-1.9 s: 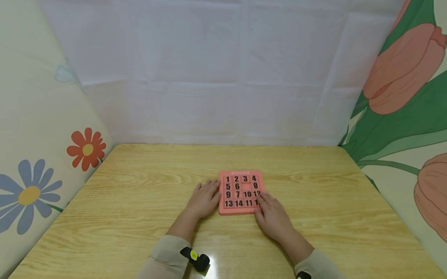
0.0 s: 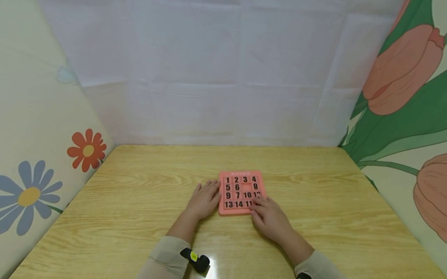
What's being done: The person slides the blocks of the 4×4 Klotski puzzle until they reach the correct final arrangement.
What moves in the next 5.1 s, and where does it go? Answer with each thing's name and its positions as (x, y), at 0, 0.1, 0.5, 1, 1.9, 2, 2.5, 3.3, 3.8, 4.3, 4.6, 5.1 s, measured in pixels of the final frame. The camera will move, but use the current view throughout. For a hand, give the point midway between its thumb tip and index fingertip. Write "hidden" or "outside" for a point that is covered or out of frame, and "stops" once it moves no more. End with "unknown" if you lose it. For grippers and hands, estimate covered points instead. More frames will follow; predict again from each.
pink number 11 tile: (249, 205) (249, 204) (248, 201) (248, 196) stops
right hand: (236, 208) (236, 208) (235, 206) (234, 204) (238, 201) (239, 200) (247, 201) (243, 203) (239, 204) (238, 205) unknown

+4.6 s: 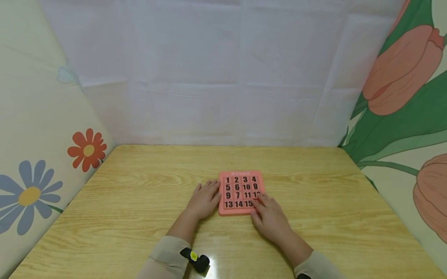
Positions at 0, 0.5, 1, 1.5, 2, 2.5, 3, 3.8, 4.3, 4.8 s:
pink number 12 tile: (257, 195) (257, 195) (257, 195) (257, 196) (258, 198) (258, 200) (259, 202) (259, 204) (258, 203) hidden

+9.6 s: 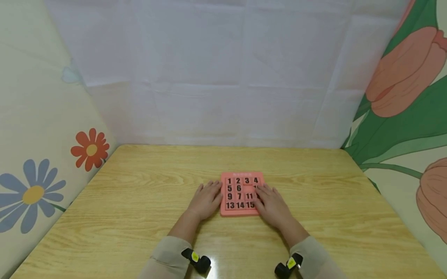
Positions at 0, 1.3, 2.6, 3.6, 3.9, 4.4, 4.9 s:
right hand: (240, 193) (233, 199) (227, 196) (226, 201) (228, 201) (231, 200) (232, 200)

